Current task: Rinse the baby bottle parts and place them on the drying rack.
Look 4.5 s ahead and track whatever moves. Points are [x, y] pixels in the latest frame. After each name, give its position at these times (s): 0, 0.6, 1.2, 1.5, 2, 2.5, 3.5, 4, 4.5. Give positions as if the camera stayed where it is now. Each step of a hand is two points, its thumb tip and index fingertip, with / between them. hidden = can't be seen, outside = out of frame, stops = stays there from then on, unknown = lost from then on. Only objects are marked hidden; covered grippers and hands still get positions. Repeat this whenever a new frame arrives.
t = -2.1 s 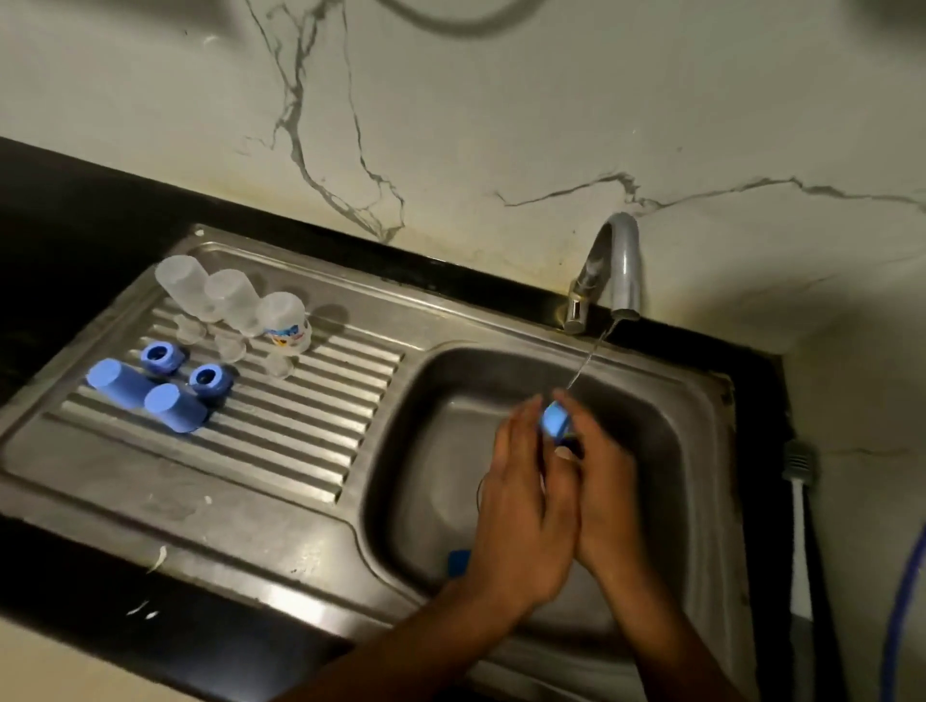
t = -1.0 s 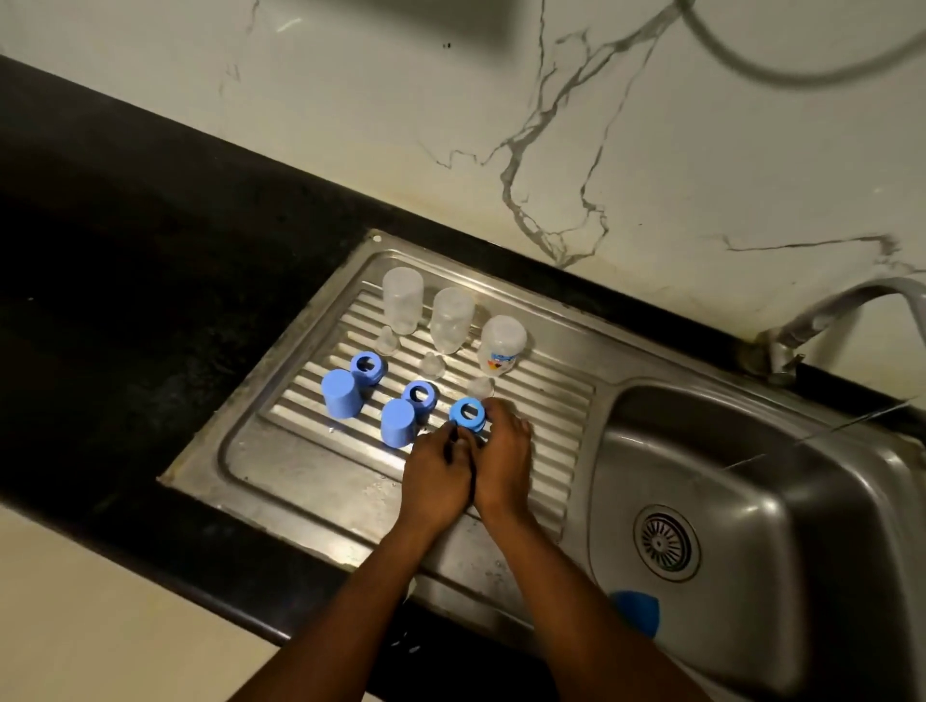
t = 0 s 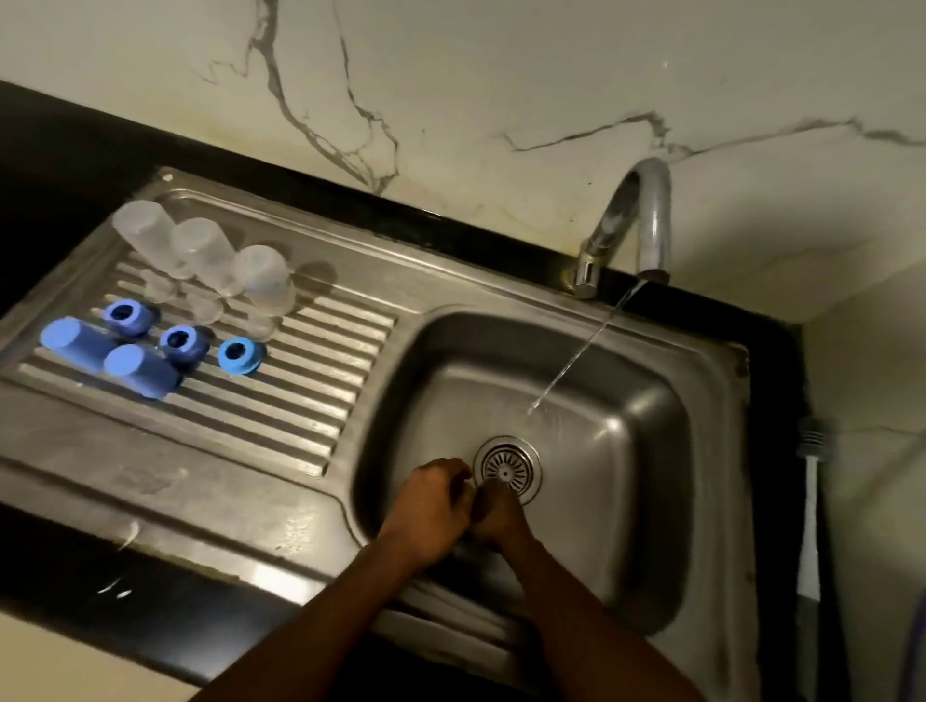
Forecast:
translucent dark blue bottle cap: [506, 471] [571, 393] [551, 379] [563, 368] [548, 372] [558, 364] [567, 365] [563, 371] [581, 357]
left hand: [469, 484]/[475, 476] [511, 432]/[509, 415] [533, 389]/[524, 379] [541, 366]/[550, 358] [543, 331]/[546, 365] [549, 326]/[567, 358] [555, 331]/[571, 370] [557, 341]/[575, 358] [598, 350]/[606, 342]
right hand: [468, 501]/[469, 501] [535, 402]/[561, 379] [537, 379]/[561, 374] [557, 356]/[554, 361] [536, 390]/[529, 381] [551, 384]/[544, 386] [560, 378]/[557, 385] [572, 367]/[556, 373] [576, 351]/[563, 353]

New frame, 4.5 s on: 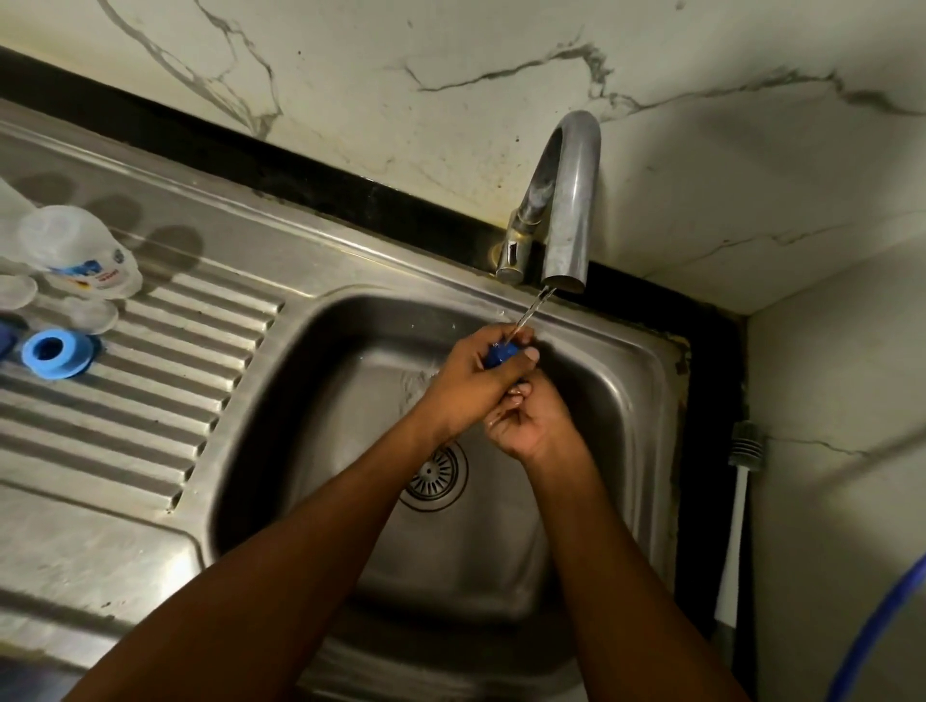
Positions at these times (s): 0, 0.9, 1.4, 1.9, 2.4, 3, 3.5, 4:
translucent dark blue bottle cap: [502, 356] [454, 392] [478, 407] [544, 448] [591, 500] [107, 435] [9, 401] [3, 402]
left hand: [521, 349]/[531, 339] [419, 380]/[438, 392] [460, 406]/[478, 430] [585, 548]/[556, 436] [664, 678]/[635, 532] [59, 446]/[85, 456] outside outside
right hand: [499, 347]/[484, 349] [472, 394]/[467, 388] [447, 412]/[429, 417] [504, 441]/[501, 380] [581, 561]/[596, 366] [35, 497]/[66, 431] outside/[7, 384] [4, 427]/[15, 441]

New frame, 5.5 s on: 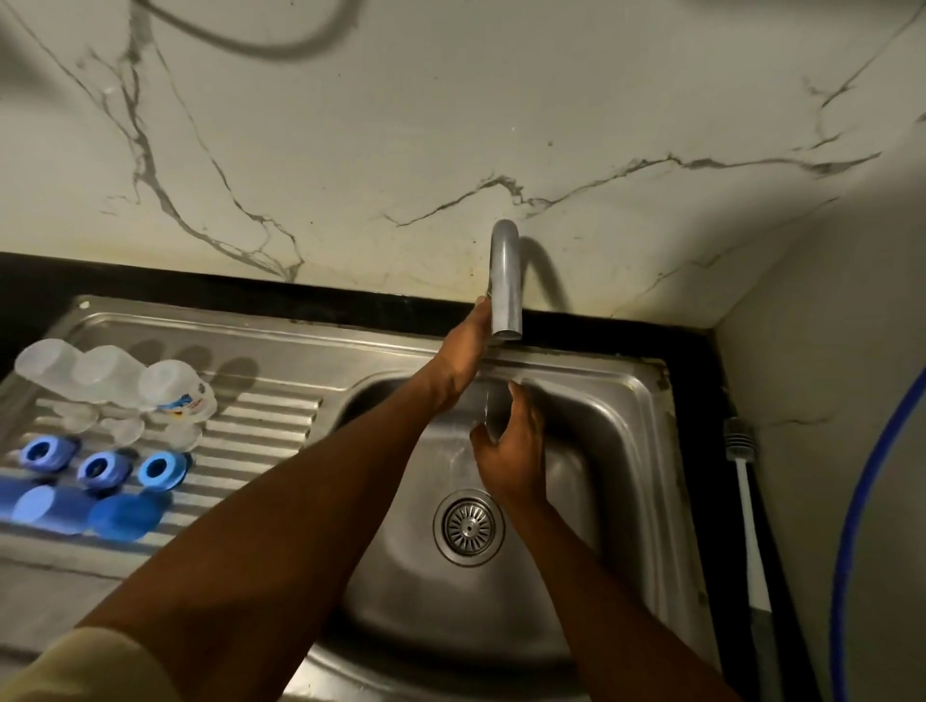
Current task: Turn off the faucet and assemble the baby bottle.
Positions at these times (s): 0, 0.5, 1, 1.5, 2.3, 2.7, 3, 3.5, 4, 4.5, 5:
light blue screw ring: [48, 453] [48, 453] [48, 453] [48, 453] [49, 451] [42, 447] [20, 437] outside outside outside outside
clear bottle nipple: [77, 417] [77, 417] [77, 417] [77, 417] [77, 417] [54, 408] [36, 400] [1, 386] [9, 379] outside outside
left hand: [491, 311]/[510, 315] [410, 410]/[412, 389] outside outside [49, 448]/[37, 441] [34, 442]/[40, 436] [13, 434]/[14, 434] outside outside outside outside
right hand: [475, 426]/[513, 384] [383, 438]/[400, 417] [9, 394]/[28, 361] [60, 386]/[32, 329] [39, 374]/outside [41, 396]/[50, 400] [31, 406]/[37, 415] outside outside outside outside

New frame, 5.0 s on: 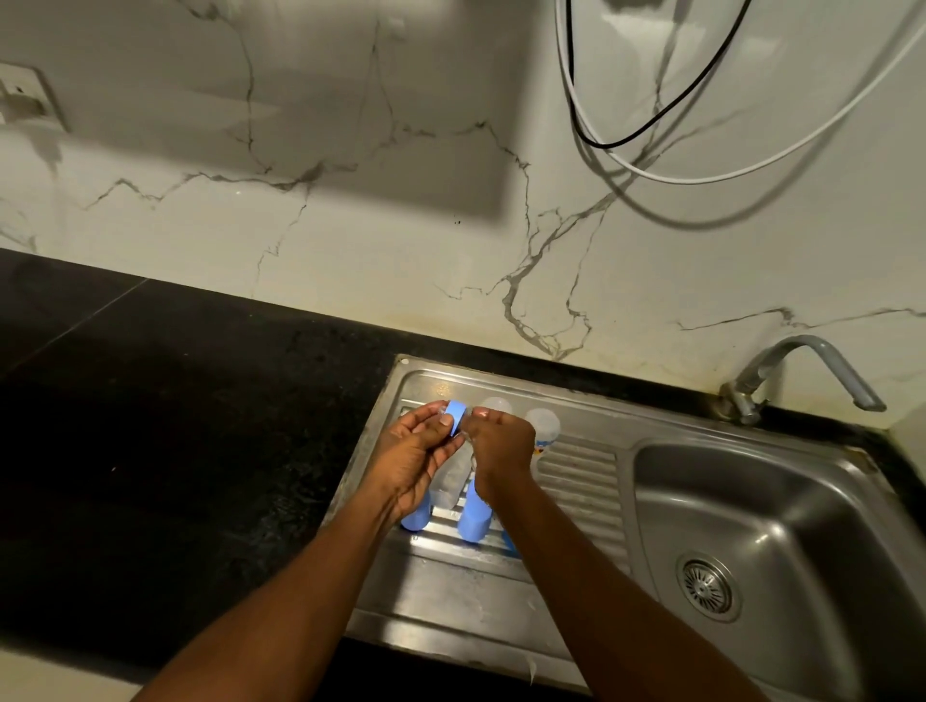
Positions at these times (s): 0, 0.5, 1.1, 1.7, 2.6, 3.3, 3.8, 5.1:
light blue screw ring: [454, 417] [462, 408] [484, 418] [493, 433] [491, 428] [503, 419] [467, 371] [478, 386]
clear bottle nipple: [449, 410] [443, 411] [463, 415] [478, 423] [480, 414] [518, 407] [479, 354] [487, 364]
clear plastic baby bottle: [451, 476] [451, 476] [451, 476] [451, 476] [451, 476] [445, 441] [447, 409] [461, 426]
left hand: [447, 424]/[449, 410] [442, 417]/[451, 407] [449, 406]/[459, 410] [463, 410]/[472, 416] [465, 404]/[465, 403] [469, 454]/[438, 439] [462, 422]/[458, 395] [480, 409]/[482, 400]
right hand: [468, 424]/[466, 417] [452, 422]/[462, 403] [468, 429]/[483, 405] [482, 449]/[489, 422] [470, 439]/[488, 414] [501, 420]/[497, 417] [474, 373]/[458, 362] [488, 385]/[479, 368]

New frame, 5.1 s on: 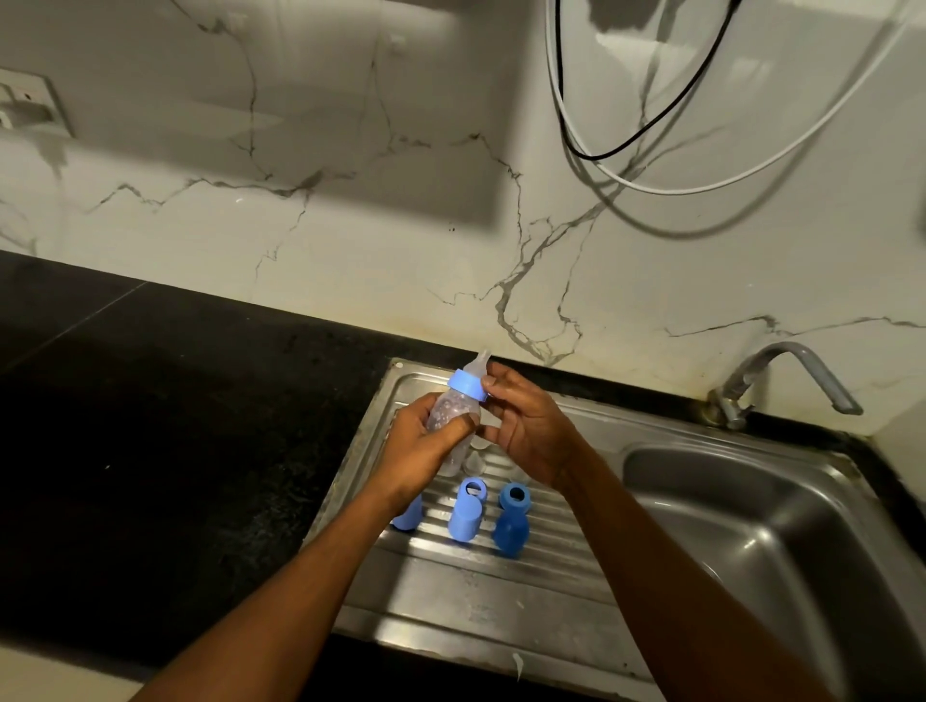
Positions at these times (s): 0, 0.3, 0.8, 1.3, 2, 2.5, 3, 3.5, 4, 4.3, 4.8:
light blue screw ring: [467, 385] [473, 389] [477, 392] [473, 396] [469, 395] [483, 408] [457, 399] [424, 402] [369, 407] [376, 411] [421, 395]
clear bottle nipple: [477, 365] [483, 367] [487, 369] [484, 375] [481, 374] [489, 387] [464, 383] [434, 385] [378, 387] [387, 392] [433, 384]
clear plastic baby bottle: [451, 426] [457, 428] [464, 430] [461, 433] [459, 431] [468, 448] [441, 434] [414, 430] [363, 440] [370, 439] [411, 429]
light blue bottle cap: [408, 514] [408, 514] [408, 514] [408, 514] [408, 514] [408, 514] [408, 514] [408, 514] [402, 501] [417, 449] [440, 358]
left hand: [470, 408]/[471, 400] [476, 413]/[478, 405] [480, 415]/[484, 408] [476, 418]/[479, 413] [476, 416]/[481, 414] [491, 446]/[491, 436] [458, 429]/[447, 418] [439, 439]/[432, 428] [395, 441]/[372, 425] [402, 442]/[384, 431] [439, 429]/[433, 427]
right hand: [477, 384]/[470, 369] [476, 392]/[469, 374] [479, 390]/[477, 371] [474, 387]/[469, 380] [472, 392]/[464, 387] [473, 416]/[463, 411] [437, 398]/[443, 401] [419, 399]/[416, 406] [401, 500]/[414, 466] [405, 451]/[428, 433] [444, 354]/[447, 341]

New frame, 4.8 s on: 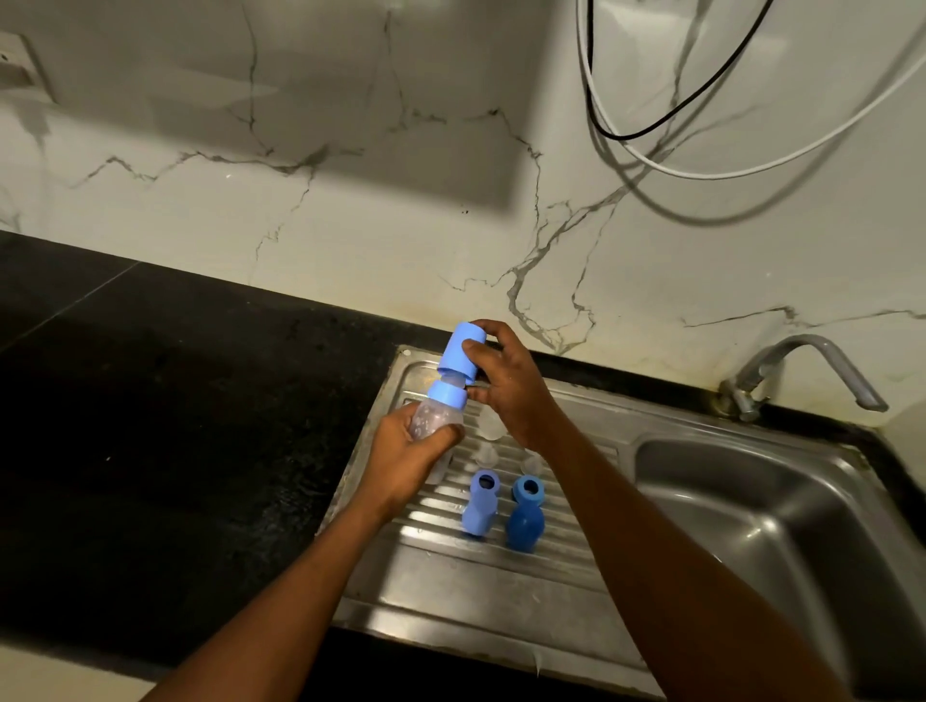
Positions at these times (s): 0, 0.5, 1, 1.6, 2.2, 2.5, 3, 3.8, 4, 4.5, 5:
light blue screw ring: [447, 394] [459, 401] [462, 423] [427, 418] [383, 390] [307, 299] [283, 277] [289, 282] stops
clear plastic baby bottle: [435, 428] [447, 439] [447, 450] [414, 446] [375, 419] [311, 325] [288, 300] stops
light blue bottle cap: [463, 352] [469, 376] [473, 400] [433, 393] [387, 362] [303, 274] [278, 255] [286, 264] stops
left hand: [460, 425]/[453, 423] [473, 416]/[469, 417] [478, 436]/[470, 450] [432, 436]/[425, 417] [394, 431]/[370, 388] [314, 337]/[313, 315] [283, 311]/[289, 295] [373, 363]/[381, 347] [456, 389]/[459, 373] [469, 478]/[469, 482] [480, 477]/[473, 487]
right hand: [464, 346]/[466, 332] [471, 375]/[478, 353] [464, 399]/[480, 375] [415, 413]/[443, 373] [368, 411]/[380, 389] [296, 331]/[325, 314] [284, 306]/[303, 290] [372, 352]/[371, 342] [454, 382]/[448, 374] [505, 456]/[501, 449] [492, 443]/[496, 451]

